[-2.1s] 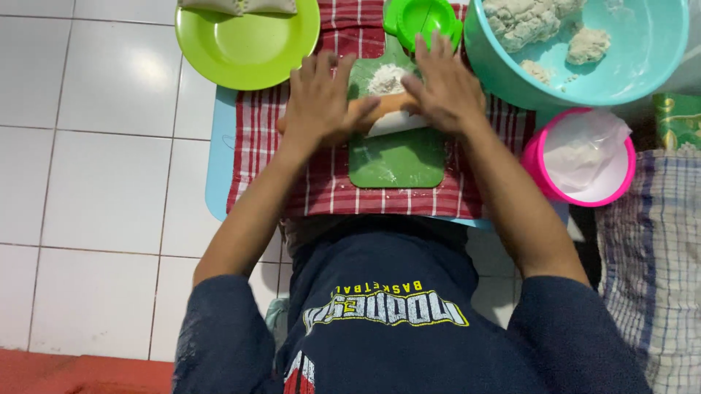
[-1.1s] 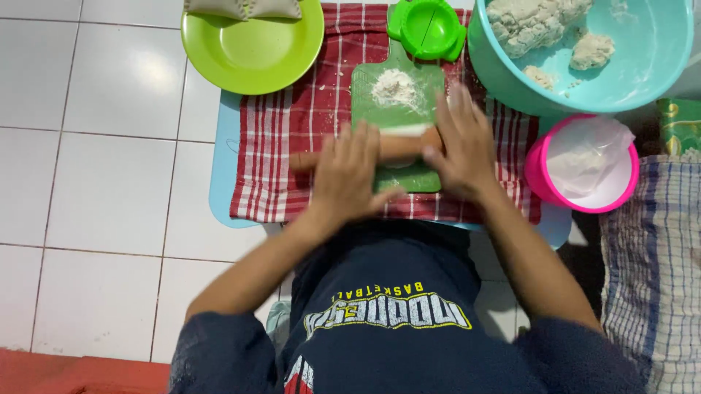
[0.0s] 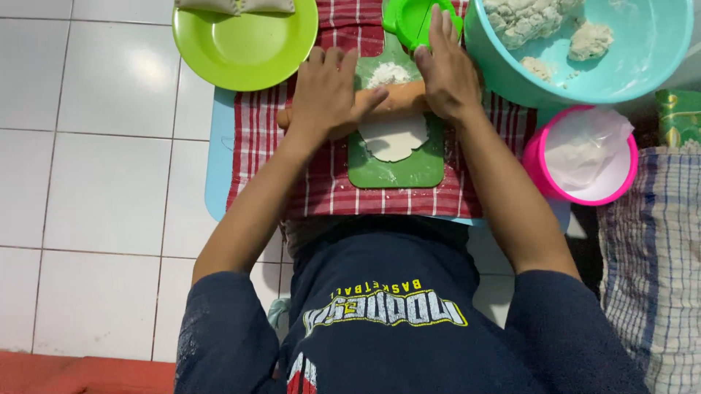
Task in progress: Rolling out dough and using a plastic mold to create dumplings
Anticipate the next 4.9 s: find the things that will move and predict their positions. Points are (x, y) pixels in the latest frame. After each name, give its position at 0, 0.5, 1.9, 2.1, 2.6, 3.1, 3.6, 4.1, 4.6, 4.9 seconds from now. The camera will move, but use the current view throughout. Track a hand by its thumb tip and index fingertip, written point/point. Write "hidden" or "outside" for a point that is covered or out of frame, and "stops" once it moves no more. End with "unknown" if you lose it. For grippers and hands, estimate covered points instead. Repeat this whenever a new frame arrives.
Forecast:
wooden rolling pin: (376, 103) (386, 127) (389, 123) (384, 105) (384, 116) (389, 143) (386, 132) (391, 167) (388, 162) (386, 161)
dumpling dough piece: (393, 134) (393, 134) (393, 134) (393, 134) (393, 134) (393, 134) (393, 134) (404, 164) (389, 149) (392, 134)
left hand: (387, 96)/(352, 61) (390, 136)/(366, 93) (396, 137)/(368, 90) (391, 96)/(363, 60) (393, 115)/(366, 74) (397, 187)/(369, 118) (401, 163)/(360, 104) (385, 195)/(370, 158) (368, 182)/(364, 129) (367, 160)/(366, 140)
right hand: (419, 52)/(439, 10) (425, 110)/(444, 63) (420, 97)/(435, 52) (411, 63)/(429, 21) (410, 85)/(431, 37) (417, 151)/(438, 92) (416, 122)/(436, 78) (414, 189)/(437, 142) (406, 158)/(398, 146) (407, 123)/(405, 123)

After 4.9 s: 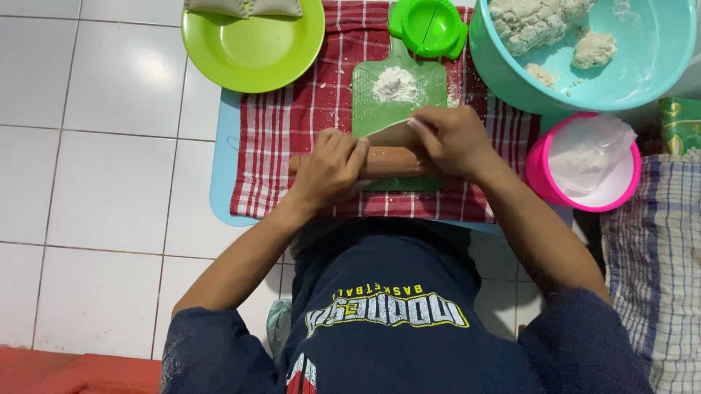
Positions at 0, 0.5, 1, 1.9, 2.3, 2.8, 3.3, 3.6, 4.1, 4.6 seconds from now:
wooden rolling pin: (389, 162) (376, 135) (375, 104) (387, 138) (390, 149) (391, 127) (386, 111) (397, 156) (391, 130) (387, 102)
dumpling dough piece: (395, 135) (428, 112) (398, 135) (406, 147) stops
left hand: (370, 161)/(368, 141) (340, 147)/(327, 121) (346, 140)/(327, 107) (395, 165)/(358, 108) (397, 181)/(366, 120) (400, 122)/(370, 78) (397, 90)/(377, 56) (412, 203)/(377, 123) (411, 141)/(379, 95) (403, 80)/(380, 52)
right hand: (410, 125)/(408, 124) (440, 96)/(436, 102) (440, 129)/(442, 125) (419, 142)/(444, 94) (412, 162)/(443, 107) (413, 123)/(436, 70) (407, 83)/(429, 36) (418, 170)/(446, 108) (419, 98)/(439, 53) (413, 66)/(436, 14)

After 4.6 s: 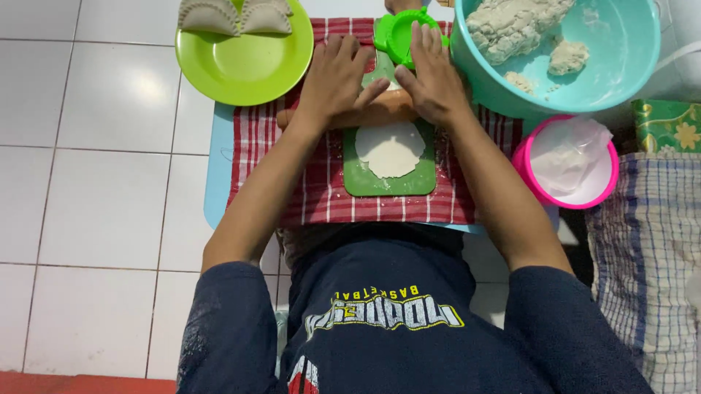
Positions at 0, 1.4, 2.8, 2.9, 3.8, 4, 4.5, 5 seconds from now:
wooden rolling pin: (375, 108) (378, 149) (375, 146) (378, 165) (376, 129) (371, 111) (374, 133) (382, 174)
left hand: (389, 87)/(367, 62) (388, 172)/(340, 110) (383, 156)/(350, 101) (387, 198)/(351, 130) (376, 126)/(353, 90) (365, 81)/(348, 57) (373, 149)/(348, 107) (387, 223)/(356, 168)
right hand: (398, 73)/(417, 25) (413, 148)/(431, 109) (406, 130)/(422, 87) (412, 162)/(429, 116) (405, 103)/(423, 58) (399, 55)/(418, 19) (407, 111)/(426, 65) (414, 185)/(432, 147)

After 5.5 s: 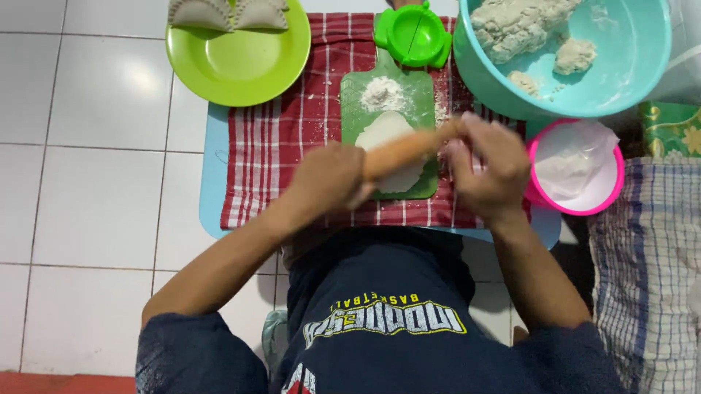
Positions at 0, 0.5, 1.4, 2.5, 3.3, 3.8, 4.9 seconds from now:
wooden rolling pin: (383, 160) (319, 100) (311, 108) stops
dumpling dough piece: (390, 148) (385, 155) (389, 153) (387, 44) (382, 75) (353, 74) (377, 109)
green plastic dumpling mold: (413, 36) (413, 36) (416, 36) (369, 86) (374, 79) (371, 72) (386, 118)
left hand: (367, 190)/(353, 161) (337, 120)/(305, 119) (395, 8)/(403, 4) (349, 70)/(358, 57) (320, 66)/(351, 58) (382, 105)/(370, 91) (340, 85)/(371, 84)
right hand: (442, 149)/(452, 121) (390, 134)/(388, 116) (387, 116)/(393, 106) (364, 82)/(368, 80) (410, 64)/(408, 43) (374, 128)/(381, 82) (379, 138)/(401, 103)

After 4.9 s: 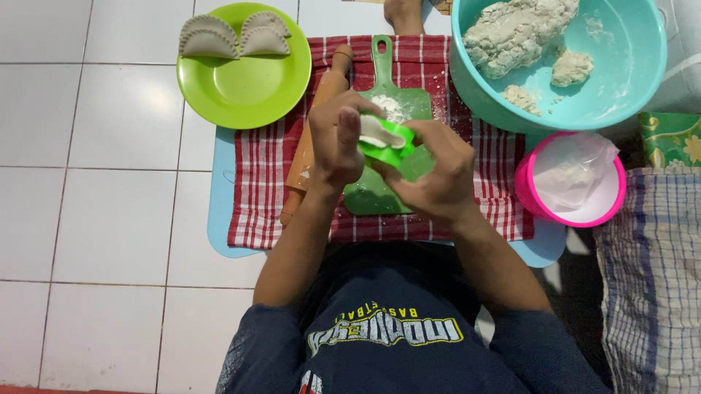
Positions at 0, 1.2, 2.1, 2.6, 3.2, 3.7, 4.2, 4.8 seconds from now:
dumpling dough piece: (378, 132) (385, 130) (388, 147) hidden hidden hidden hidden hidden
green plastic dumpling mold: (386, 142) (383, 139) (390, 134) (395, 131) (378, 129) (383, 139) (404, 134) (409, 119)
small dough scrap: hidden hidden (416, 138) (400, 134) (441, 128) (406, 175) stops
left hand: (342, 112)/(373, 107) (397, 151)/(378, 118) (392, 146)/(389, 117) (383, 143)/(389, 116) (379, 139)/(375, 114) (390, 148)/(384, 123) (394, 152)/(400, 122) (410, 145)/(392, 108)
right hand: (382, 158)/(401, 125) (431, 124)/(429, 131) (419, 139)/(432, 133) (393, 148)/(398, 133) (441, 136)/(434, 131) (409, 148)/(409, 143) (415, 136)/(416, 140) (408, 152)/(425, 126)

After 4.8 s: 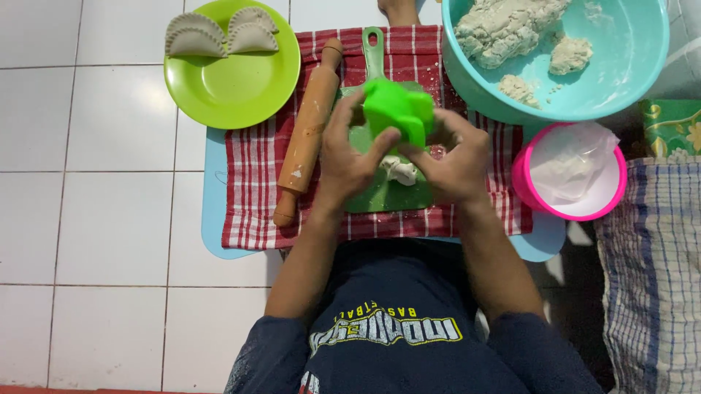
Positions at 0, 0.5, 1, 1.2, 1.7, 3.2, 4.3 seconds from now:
dumpling dough piece: hidden (390, 109) (410, 92) (377, 131) (380, 120) (327, 17) (173, 39)
green plastic dumpling mold: (396, 113) (392, 103) (395, 101) (386, 141) (379, 109) (410, 42) (410, 42)
left hand: (397, 140)/(378, 102) (361, 129)/(357, 102) (338, 120)/(349, 109) (332, 118)/(354, 118) (361, 105)/(375, 107) (308, 32)/(311, 44) (161, 51)/(160, 51)
right hand: (395, 147)/(413, 120) (414, 127)/(411, 116) (396, 136)/(411, 97) (404, 154)/(395, 110) (400, 123)/(391, 113) (354, 8)/(344, 12) (210, 53)/(212, 53)

